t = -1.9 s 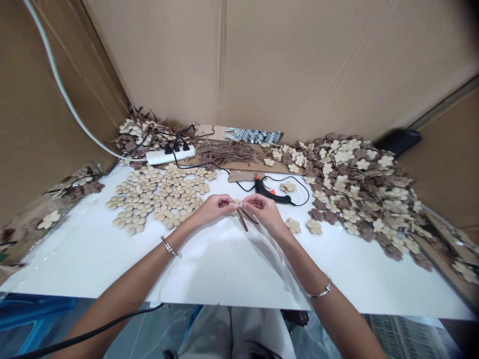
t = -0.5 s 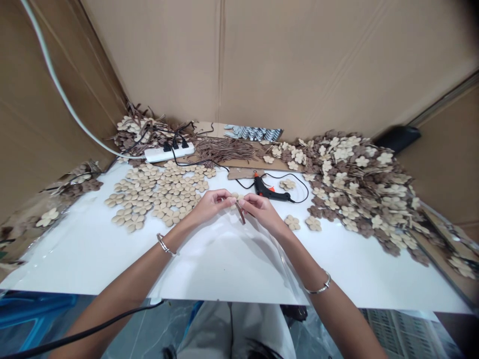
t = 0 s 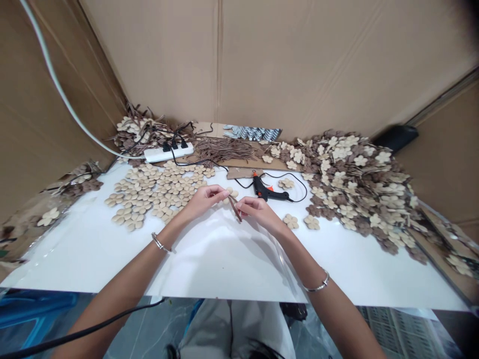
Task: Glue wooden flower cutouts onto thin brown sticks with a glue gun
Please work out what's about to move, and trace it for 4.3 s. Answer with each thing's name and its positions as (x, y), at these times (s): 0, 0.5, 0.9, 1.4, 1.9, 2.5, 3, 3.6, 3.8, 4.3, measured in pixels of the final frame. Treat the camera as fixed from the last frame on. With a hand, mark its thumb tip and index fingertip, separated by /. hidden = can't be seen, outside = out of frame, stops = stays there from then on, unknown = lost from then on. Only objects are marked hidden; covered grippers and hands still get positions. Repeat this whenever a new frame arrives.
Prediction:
beige flower with brown stem: (234, 200) (213, 187) (214, 188) (229, 204) (232, 210) (234, 212) stops
left hand: (230, 193)/(227, 199) (212, 181)/(208, 185) (212, 182)/(209, 188) (231, 198)/(222, 204) (235, 204)/(226, 209) (235, 205)/(228, 211) (236, 207)/(229, 212) (237, 209)/(233, 213) (238, 208)/(234, 208) (239, 206)/(234, 193)
right hand: (237, 203)/(238, 212) (241, 201)/(243, 209) (245, 195)/(246, 202) (240, 201)/(238, 209) (242, 200)/(238, 207) (242, 199)/(236, 205) stops

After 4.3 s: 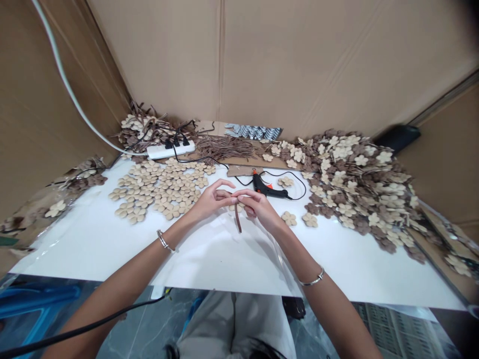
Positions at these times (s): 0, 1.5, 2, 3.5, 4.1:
black and orange glue gun: (264, 188) (272, 175) (265, 179) (257, 194) (257, 195)
beige flower with brown stem: (236, 208) (230, 194) (228, 194) (227, 189) (228, 190)
left hand: (238, 201)/(233, 189) (228, 189)/(225, 190) (226, 187)/(226, 186) (225, 183)/(223, 184) (226, 183)/(223, 184)
right hand: (239, 197)/(234, 197) (269, 182)/(270, 181) (261, 187)/(263, 187) (256, 197)/(264, 201) (258, 198)/(266, 202)

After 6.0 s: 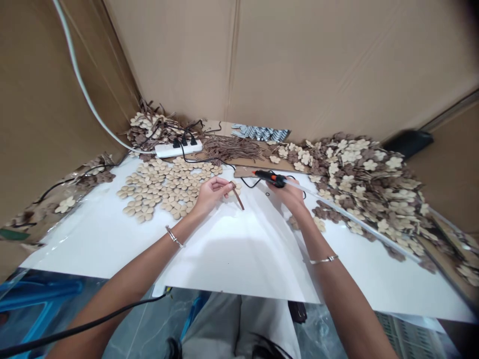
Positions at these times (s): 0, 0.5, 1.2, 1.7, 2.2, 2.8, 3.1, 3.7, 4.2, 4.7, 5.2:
left hand: (234, 185)/(228, 185) (235, 185)/(226, 183) (234, 186)/(223, 178) (235, 189)/(228, 178) (234, 192)/(234, 181) (237, 187)/(224, 173) (237, 189)/(226, 174) (239, 190)/(228, 175) (239, 191)/(229, 175) (239, 189)/(235, 190) (230, 184)/(227, 190)
right hand: (269, 185)/(273, 186) (273, 191)/(271, 181) (234, 191)/(236, 189) (239, 183)/(240, 184) (246, 170)/(241, 189) (239, 191)/(237, 194) (239, 192)/(239, 194) (242, 193)/(240, 195) (242, 194)/(240, 195) (242, 193)/(244, 195) (248, 190)/(246, 191)

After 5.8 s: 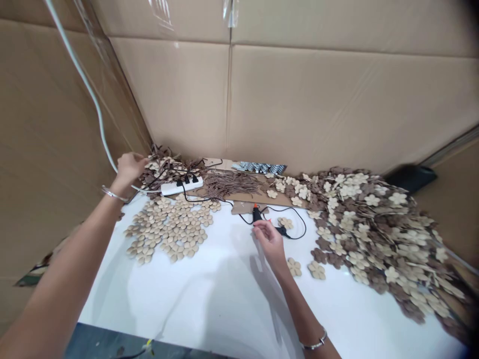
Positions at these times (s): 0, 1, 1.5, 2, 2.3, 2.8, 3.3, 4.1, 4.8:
black and orange glue gun: (260, 217) (262, 223) (266, 229) (258, 235) (257, 235) (257, 235) (266, 226) stops
left hand: (155, 159)/(150, 162) (234, 242)/(234, 239) (232, 252)/(238, 238) (231, 250)/(239, 238) (231, 250)/(239, 238) (230, 249)/(238, 238) (230, 249)/(238, 238) (225, 254)/(231, 247) (228, 191)/(227, 188)
right hand: (256, 228)/(255, 227) (273, 233)/(267, 219) (263, 235)/(264, 232) (257, 241)/(258, 240) (260, 242)/(261, 244) (261, 243)/(261, 243) (265, 232)/(270, 236) (276, 232)/(270, 222) (278, 223)/(274, 228)

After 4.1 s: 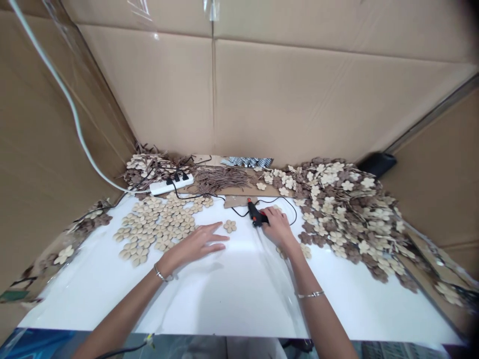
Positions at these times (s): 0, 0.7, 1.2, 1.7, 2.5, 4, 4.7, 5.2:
thin brown stick: hidden hidden (229, 180) (243, 239) (248, 228) (247, 235) (244, 236) (242, 241)
left hand: (221, 246)/(227, 239) (219, 186)/(218, 184) (234, 181)/(231, 183) (253, 232)/(247, 232) (241, 230)/(246, 226) (243, 225)/(243, 228) (240, 223)/(239, 230) (240, 223)/(239, 231)
right hand: (267, 222)/(261, 213) (268, 213)/(265, 218) (269, 213)/(265, 217) (258, 222)/(251, 226) (253, 225)/(251, 232) (247, 228)/(248, 232) (249, 226)/(244, 230) (245, 229)/(237, 235)

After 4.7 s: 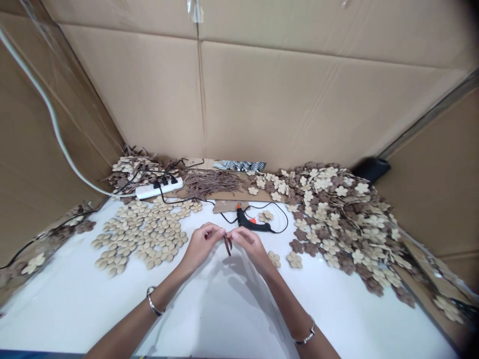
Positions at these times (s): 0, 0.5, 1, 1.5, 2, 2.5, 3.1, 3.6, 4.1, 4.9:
thin brown stick: (228, 244) (226, 250) (226, 251) (215, 235) (222, 245) (226, 250) (220, 245) (225, 255) (230, 247) (225, 244)
left hand: (225, 230)/(224, 237) (224, 230)/(224, 239) (222, 230)/(221, 238) (211, 222)/(210, 229) (219, 230)/(218, 239) (222, 232)/(221, 239) (217, 231)/(215, 237) (222, 234)/(219, 243) (210, 223)/(211, 228) (216, 228)/(218, 231)
right hand: (233, 234)/(229, 238) (229, 237)/(221, 243) (227, 239)/(218, 245) (225, 240)/(217, 249) (226, 237)/(222, 240) (225, 240)/(221, 251) (229, 237)/(223, 241) (224, 241)/(221, 250) (226, 236)/(226, 244) (220, 235)/(221, 244)

